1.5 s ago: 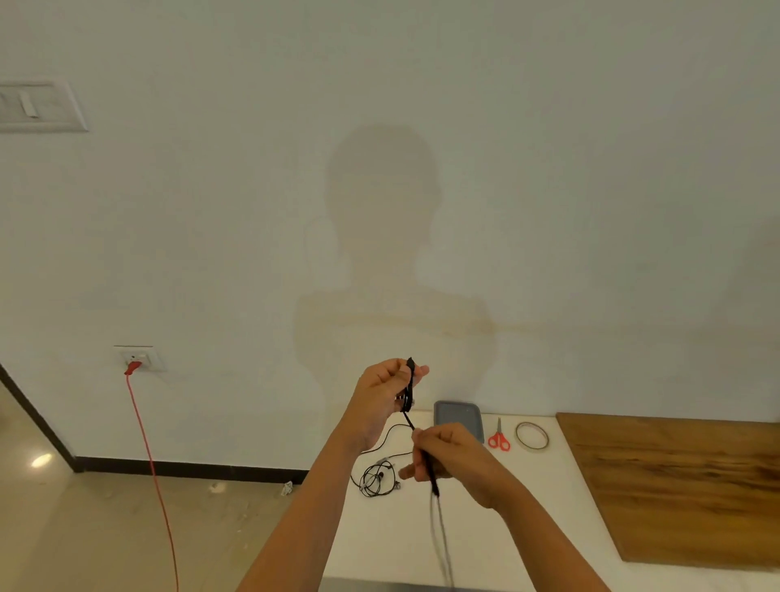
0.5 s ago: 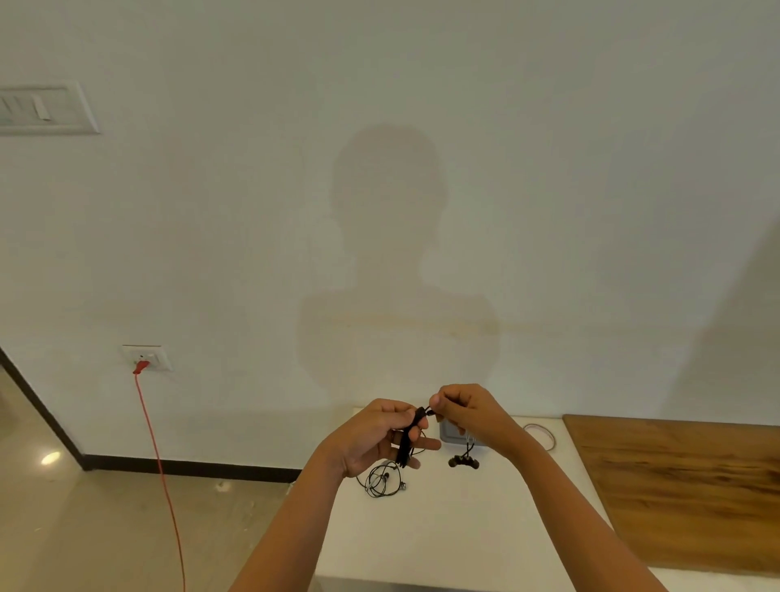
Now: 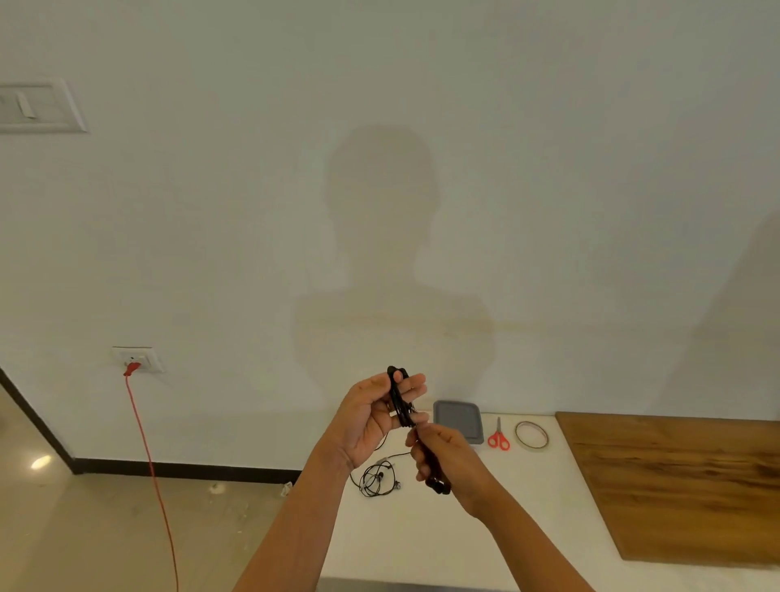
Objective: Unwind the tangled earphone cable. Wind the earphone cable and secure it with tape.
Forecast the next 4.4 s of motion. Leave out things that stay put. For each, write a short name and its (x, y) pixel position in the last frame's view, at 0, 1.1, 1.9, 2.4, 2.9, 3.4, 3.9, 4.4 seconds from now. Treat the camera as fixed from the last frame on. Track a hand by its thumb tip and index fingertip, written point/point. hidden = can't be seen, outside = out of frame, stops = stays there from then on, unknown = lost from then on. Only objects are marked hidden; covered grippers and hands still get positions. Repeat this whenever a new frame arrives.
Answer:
black earphones with gold accents: (401, 403) (422, 454) (425, 468) (437, 476) (453, 471) (462, 463) (459, 462) (464, 420)
roll of clear tape: (531, 435) (531, 435) (531, 435) (531, 435) (531, 435) (531, 435) (519, 427) (462, 400)
left hand: (392, 378)/(410, 383) (428, 435)/(445, 443) (426, 443)/(444, 449) (435, 453)/(440, 462) (439, 449)/(450, 459) (448, 454)/(457, 463) (447, 452)/(456, 460) (459, 391)/(470, 411)
right hand: (415, 429)/(404, 450) (431, 424)/(423, 423) (433, 440)/(430, 438) (441, 448)/(436, 446) (447, 444)/(441, 432) (514, 436)/(525, 431) (513, 429)/(516, 433) (473, 411)/(464, 401)

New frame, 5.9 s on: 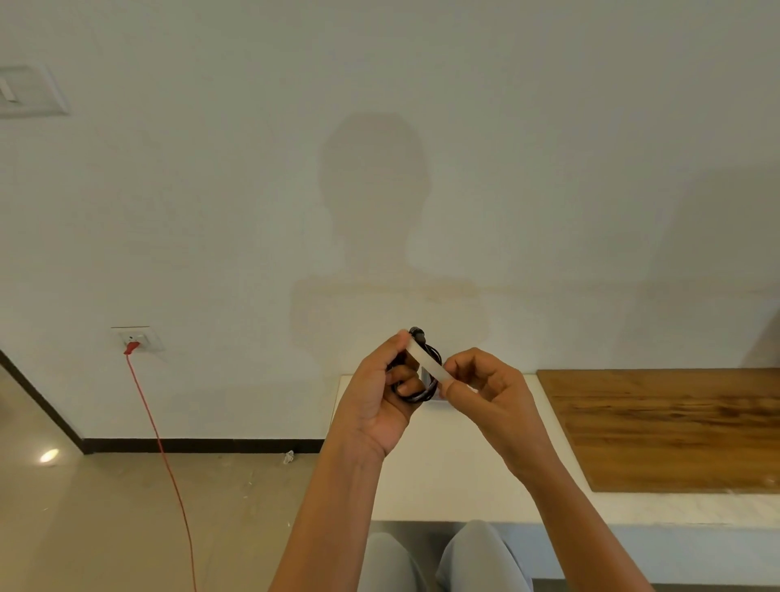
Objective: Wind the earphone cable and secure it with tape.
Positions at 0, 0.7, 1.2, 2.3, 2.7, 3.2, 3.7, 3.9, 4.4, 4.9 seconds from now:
black earphones with gold accents: (416, 370) (409, 367) (382, 334) (380, 358) (379, 355) (383, 357) (387, 359) (391, 354) (404, 360) (401, 361)
roll of clear tape: (429, 367) (422, 364) (431, 383) (426, 398) (424, 397) (427, 397) (430, 386) (434, 384) (440, 392) (438, 402)
left hand: (408, 332)/(425, 341) (407, 331)/(427, 341) (413, 343)/(406, 328) (398, 364)/(402, 360) (397, 360)/(403, 358) (402, 360)/(407, 358) (403, 354)/(411, 362) (415, 362)/(416, 364) (438, 381)/(414, 380) (410, 374)/(411, 382)
right hand: (440, 380)/(436, 376) (435, 378)/(421, 363) (443, 370)/(429, 374) (439, 379)/(410, 386) (440, 381)/(407, 382) (437, 377)/(411, 388) (445, 372)/(417, 386) (444, 371)/(427, 396) (450, 378)/(428, 400) (447, 389)/(415, 396)

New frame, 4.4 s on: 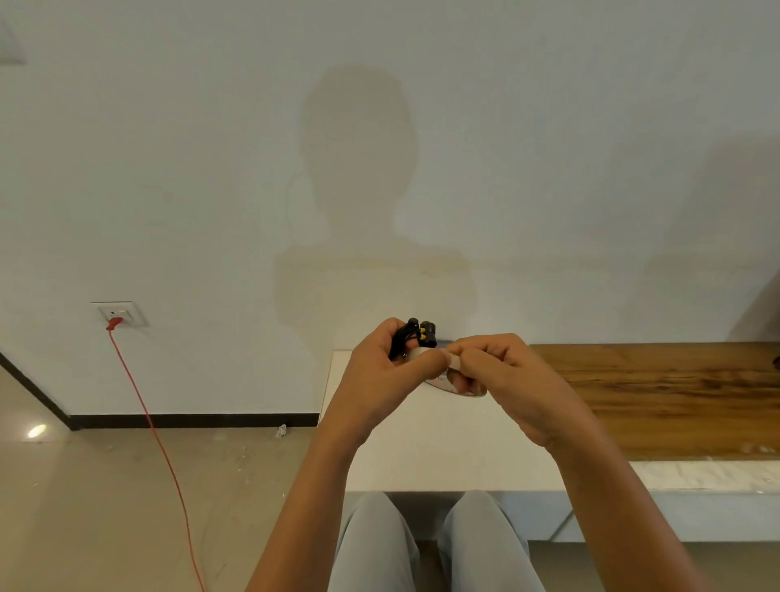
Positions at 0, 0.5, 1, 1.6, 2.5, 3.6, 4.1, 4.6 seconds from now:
black earphones with gold accents: (406, 337) (402, 338) (400, 344) (399, 348) (402, 366) (408, 394) stops
roll of clear tape: (444, 370) (441, 379) (438, 386) (437, 388) (452, 355) (457, 348) (454, 355) (463, 372)
left hand: (442, 359)/(417, 358) (412, 351)/(412, 359) (410, 358)/(415, 364) (413, 359)/(412, 366) (431, 358)/(426, 369) (430, 388)/(418, 383) (430, 381)/(424, 382) (433, 382)/(419, 387)
right hand: (453, 355)/(431, 377) (452, 366)/(418, 374) (442, 370)/(413, 378) (442, 370)/(416, 382) (450, 357)/(431, 330) (440, 399)/(424, 356) (435, 386)/(429, 339) (428, 392)/(429, 363)

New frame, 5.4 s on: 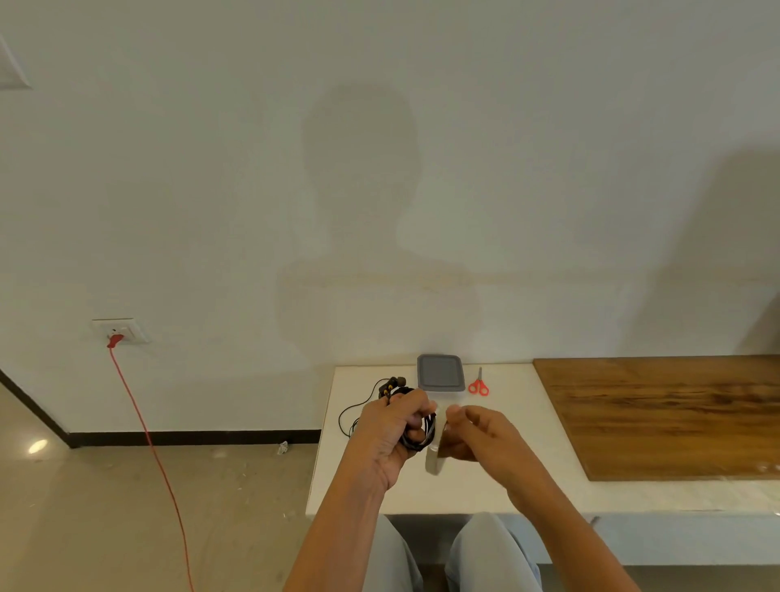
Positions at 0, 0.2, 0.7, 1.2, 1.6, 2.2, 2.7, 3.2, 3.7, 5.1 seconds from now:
black earphones with gold accents: (413, 417) (413, 414) (405, 417) (390, 395) (415, 423) (419, 416) (425, 419) (425, 439) (430, 440) (404, 421)
roll of clear tape: (436, 444) (436, 450) (448, 413) (467, 426) (460, 451) (463, 456) (470, 456) (470, 452) hidden (443, 435)
left hand: (432, 408)/(426, 404) (430, 403)/(426, 401) (422, 409)/(419, 408) (420, 393)/(418, 402) (409, 406)/(437, 414) (433, 420)/(445, 417) (441, 425)/(459, 427) (422, 418)/(441, 427) (425, 423)/(437, 423) (398, 413)/(418, 415)
right hand: (448, 406)/(439, 419) (428, 428)/(452, 404) (440, 407)/(428, 397) (449, 408)/(450, 403) (436, 406)/(433, 414) (428, 405)/(431, 415) (425, 411)/(434, 426) (427, 412)/(438, 421) (426, 407)/(441, 415) (437, 440)/(430, 424)

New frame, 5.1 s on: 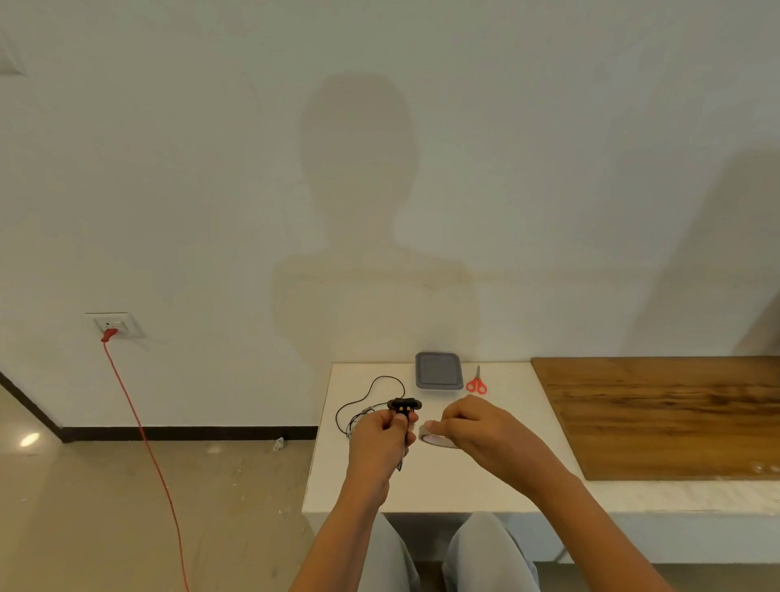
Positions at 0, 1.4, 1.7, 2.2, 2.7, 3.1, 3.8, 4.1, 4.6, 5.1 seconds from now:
black earphones with gold accents: (403, 421) (409, 428) (410, 425) (415, 421) (420, 416) (422, 416) (411, 417) (406, 417) (393, 420) (393, 423)
roll of clear tape: (444, 436) (452, 453) (443, 458) (437, 437) (441, 433) (429, 419) (423, 428) (425, 427) (418, 422) (420, 423)
red-handled scissors: (477, 381) (477, 381) (477, 381) (477, 381) (479, 424) (475, 442) (445, 439) (425, 428) stops
left hand: (397, 413)/(418, 415) (408, 423)/(417, 421) (409, 419)/(417, 417) (414, 412)/(424, 412) (420, 406)/(430, 408) (421, 406)/(432, 408) (410, 407)/(421, 409) (405, 407)/(416, 408) (392, 412)/(401, 411) (392, 415)/(400, 414)
right hand: (437, 441)/(430, 425) (453, 442)/(445, 432) (451, 447)/(450, 440) (468, 398)/(470, 391) (479, 431)/(484, 430) (485, 448)/(484, 450) (439, 451)/(435, 450) (424, 426)/(415, 437) (419, 422)/(407, 428) (421, 427)/(408, 434)

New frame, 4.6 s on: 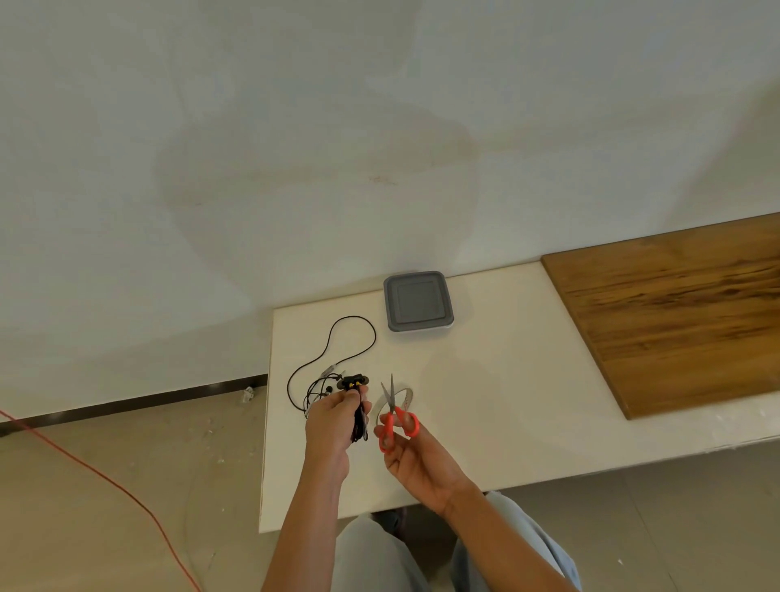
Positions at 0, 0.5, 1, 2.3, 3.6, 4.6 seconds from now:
black earphones with gold accents: (357, 409) (358, 411) (358, 398) (366, 402) (395, 413) (404, 412)
roll of clear tape: (395, 404) (399, 404) (380, 390) hidden hidden hidden
red-handled scissors: (395, 411) (397, 417) (412, 408) hidden (438, 474) (438, 474)
left hand: (355, 396)/(367, 391) (356, 399)/(368, 395) (355, 388)/(368, 380) (361, 384)/(380, 368) (380, 427)/(383, 415) (375, 423)/(393, 417)
right hand: (396, 412)/(380, 416) (398, 427)/(383, 422) (409, 420)/(417, 415) (374, 385)/(367, 381) (401, 407)/(414, 396) (398, 406)/(399, 404)

